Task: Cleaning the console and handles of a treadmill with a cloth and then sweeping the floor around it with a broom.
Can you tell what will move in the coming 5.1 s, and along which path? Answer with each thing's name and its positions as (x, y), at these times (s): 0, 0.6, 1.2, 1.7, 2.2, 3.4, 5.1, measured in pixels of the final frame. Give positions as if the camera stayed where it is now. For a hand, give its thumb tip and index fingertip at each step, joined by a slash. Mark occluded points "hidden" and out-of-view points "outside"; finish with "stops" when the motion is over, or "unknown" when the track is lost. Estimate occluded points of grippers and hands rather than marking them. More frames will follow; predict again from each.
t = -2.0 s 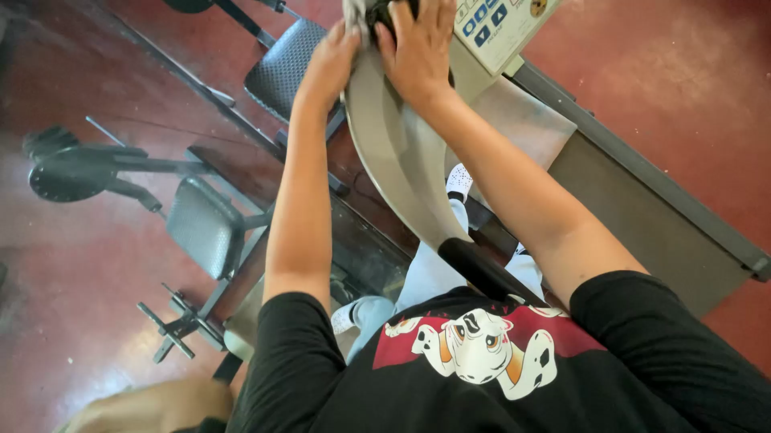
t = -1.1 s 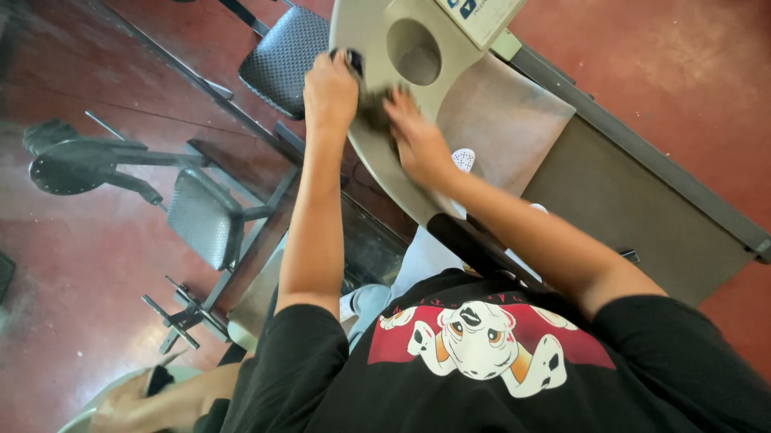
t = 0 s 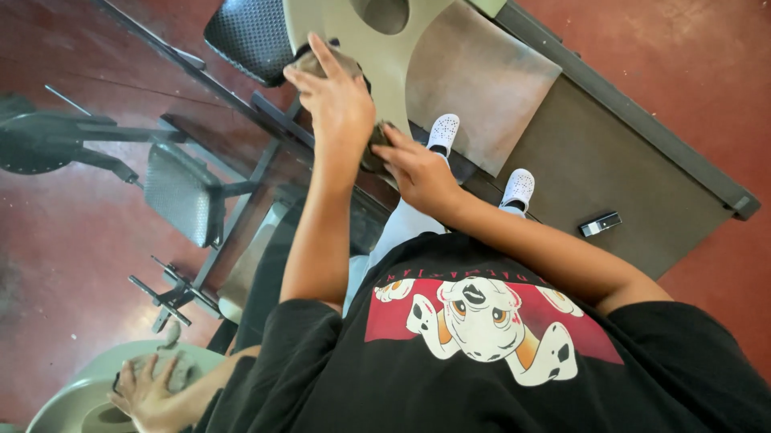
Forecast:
light grey cloth with dark trim: (331, 70) (338, 21) (339, 38) (336, 13) (356, 10) (354, 53) (295, 6)
dark olive cloth: (379, 149) (356, 37) (379, 106) (389, 90) (389, 44) (365, 128) hidden
left hand: (359, 80)/(304, 39) (343, 1)/outside (341, 7)/outside (359, 13)/outside (364, 8)/outside (326, 38)/(327, 37) (302, 8)/outside
right hand: (390, 163)/(378, 147) (379, 57)/(362, 30) (394, 122)/(389, 97) (402, 114)/(397, 72) (405, 78)/(403, 31) (358, 154)/(354, 143) outside

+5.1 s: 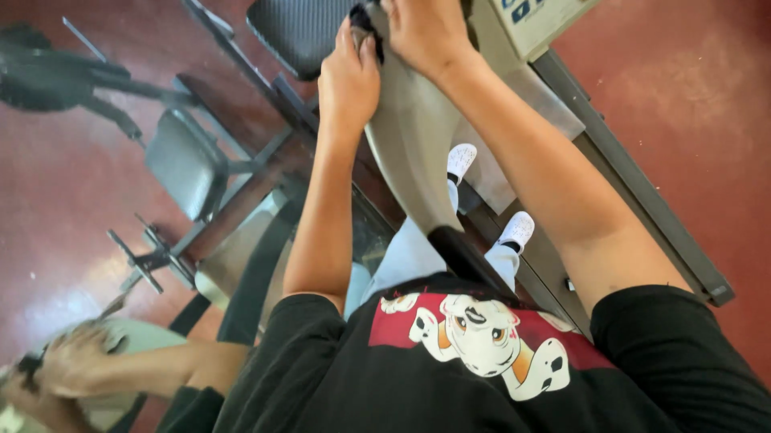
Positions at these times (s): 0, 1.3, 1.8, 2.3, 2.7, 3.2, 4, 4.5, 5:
light grey cloth with dark trim: (361, 30) (351, 107) (385, 15) outside outside (391, 139) (414, 36) outside hidden
dark olive cloth: hidden (393, 134) (401, 46) (422, 78) (440, 56) (435, 155) (435, 97) (403, 75) hidden
left hand: (369, 35)/(356, 15) (340, 92)/(350, 78) outside (447, 0)/outside (422, 52)/(446, 14) (426, 181)/(419, 175) (417, 85)/(431, 46) (403, 21)/outside outside
right hand: (379, 20)/(386, 16) (377, 173)/(379, 165) (396, 70)/(401, 55) (425, 98)/(429, 86) (444, 85)/(444, 65) (436, 190)/(431, 176) (432, 118)/(437, 109) (393, 98)/(398, 85) unknown

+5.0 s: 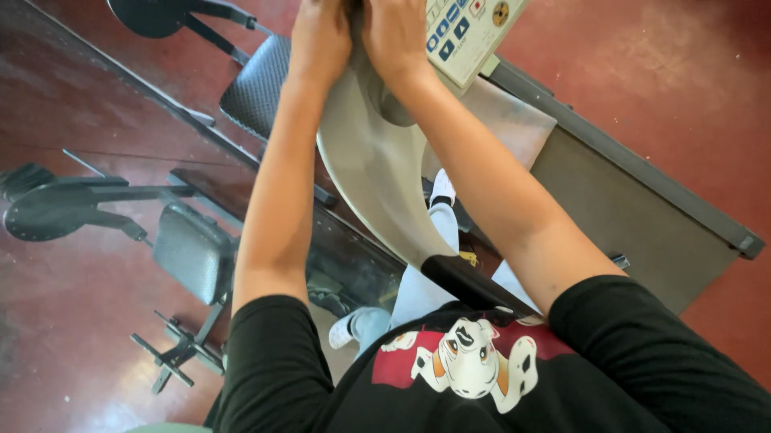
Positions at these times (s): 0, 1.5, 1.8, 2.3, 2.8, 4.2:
light grey cloth with dark trim: hidden (391, 70) (392, 117) (398, 168) (367, 156) (379, 88)
dark olive cloth: hidden (447, 98) (432, 160) (404, 207) (394, 204) (467, 101)
left hand: (340, 15)/outside (417, 104)/(428, 79) (417, 155)/(418, 135) (390, 197)/(389, 176) (370, 198)/(387, 186) (407, 116)/(401, 104)

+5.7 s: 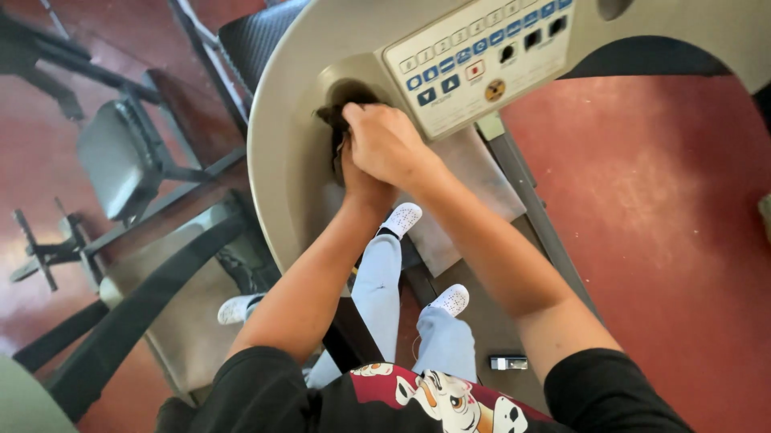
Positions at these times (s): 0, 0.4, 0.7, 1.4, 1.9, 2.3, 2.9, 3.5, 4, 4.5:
light grey cloth with dark trim: (339, 150) (336, 130) (336, 129) (331, 9) (328, 21) (307, 9) (302, 7) outside outside outside
dark olive cloth: (341, 114) (349, 103) (348, 102) (419, 5) outside outside outside outside outside outside
left hand: (390, 144)/(382, 128) (382, 145)/(376, 129) (376, 139)/(371, 122) (377, 40)/(360, 6) (383, 53)/(356, 18) (365, 24)/outside (352, 32)/outside outside outside outside
right hand: (355, 128)/(355, 123) (366, 117)/(363, 102) (366, 111)/(361, 100) (403, 47)/(392, 9) (412, 44)/(386, 12) (387, 15)/outside (386, 16)/outside outside outside outside

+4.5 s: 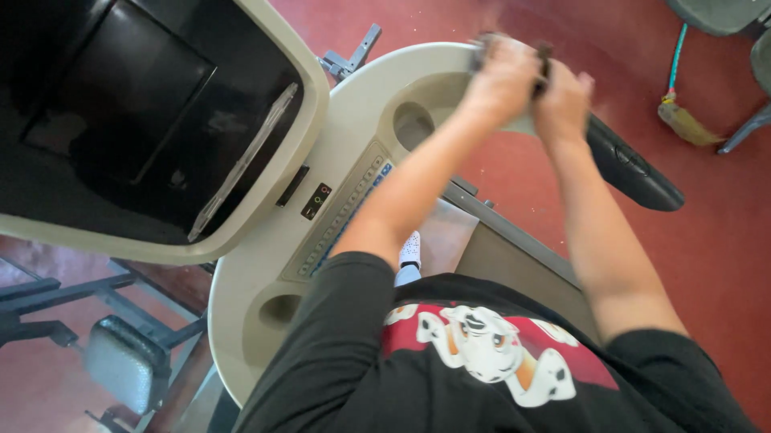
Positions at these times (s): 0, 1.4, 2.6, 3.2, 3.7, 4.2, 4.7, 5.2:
light grey cloth with dark trim: (488, 54) (387, 112) (365, 88) (505, 61) (642, 149) (492, 54) (501, 56) (646, 157)
dark olive cloth: (543, 66) (435, 97) (414, 85) (536, 89) (529, 89) (522, 88) (524, 90) (643, 181)
left hand: (520, 76)/(524, 60) (413, 138)/(403, 113) (396, 101)/(384, 62) (523, 83)/(533, 58) (649, 172)/(666, 153) (503, 72)/(501, 51) (505, 76)/(500, 49) (642, 168)/(640, 155)
right hand: (535, 74)/(539, 61) (435, 128)/(421, 115) (416, 113)/(404, 96) (519, 107)/(517, 86) (629, 188)/(630, 182) (525, 111)/(525, 72) (520, 111)/(523, 70) (634, 195)/(645, 174)

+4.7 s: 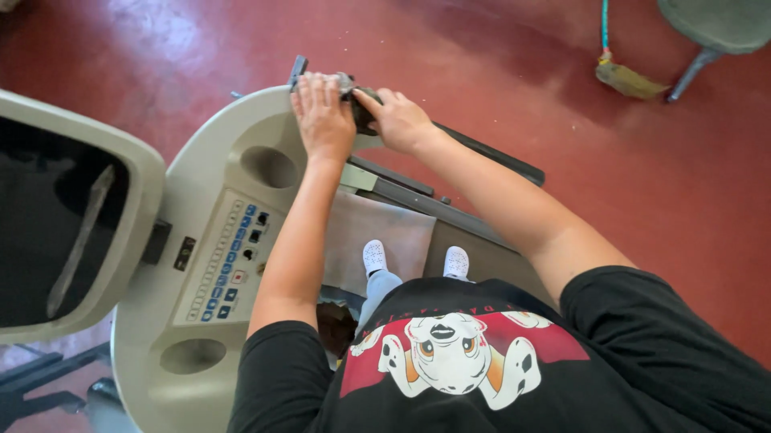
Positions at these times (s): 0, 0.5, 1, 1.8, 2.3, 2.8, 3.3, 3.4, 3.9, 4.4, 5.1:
light grey cloth with dark trim: (335, 84) (500, 143) (419, 107) (439, 105) (504, 149) (371, 89) (307, 65) (306, 65) (458, 121) (505, 149) (618, 119)
dark olive cloth: (366, 108) (508, 165) (494, 165) (461, 144) (505, 174) (443, 142) (356, 113) (356, 108) (482, 166) (543, 149) (620, 129)
left hand: (345, 100)/(331, 79) (499, 155)/(495, 143) (427, 120)/(427, 102) (450, 116)/(445, 109) (509, 163)/(511, 143) (380, 96)/(368, 83) (315, 64)/(303, 66) (323, 66)/(311, 67) (474, 134)/(467, 126) (523, 164)/(518, 158) (621, 123)/(618, 114)
right hand: (371, 128)/(358, 91) (503, 180)/(508, 158) (493, 181)/(499, 146) (464, 135)/(460, 151) (500, 157)/(491, 169) (448, 161)/(441, 124) (366, 131)/(350, 83) (371, 131)/(358, 85) (477, 176)/(471, 144) (521, 197)/(516, 163) (621, 97)/(598, 119)

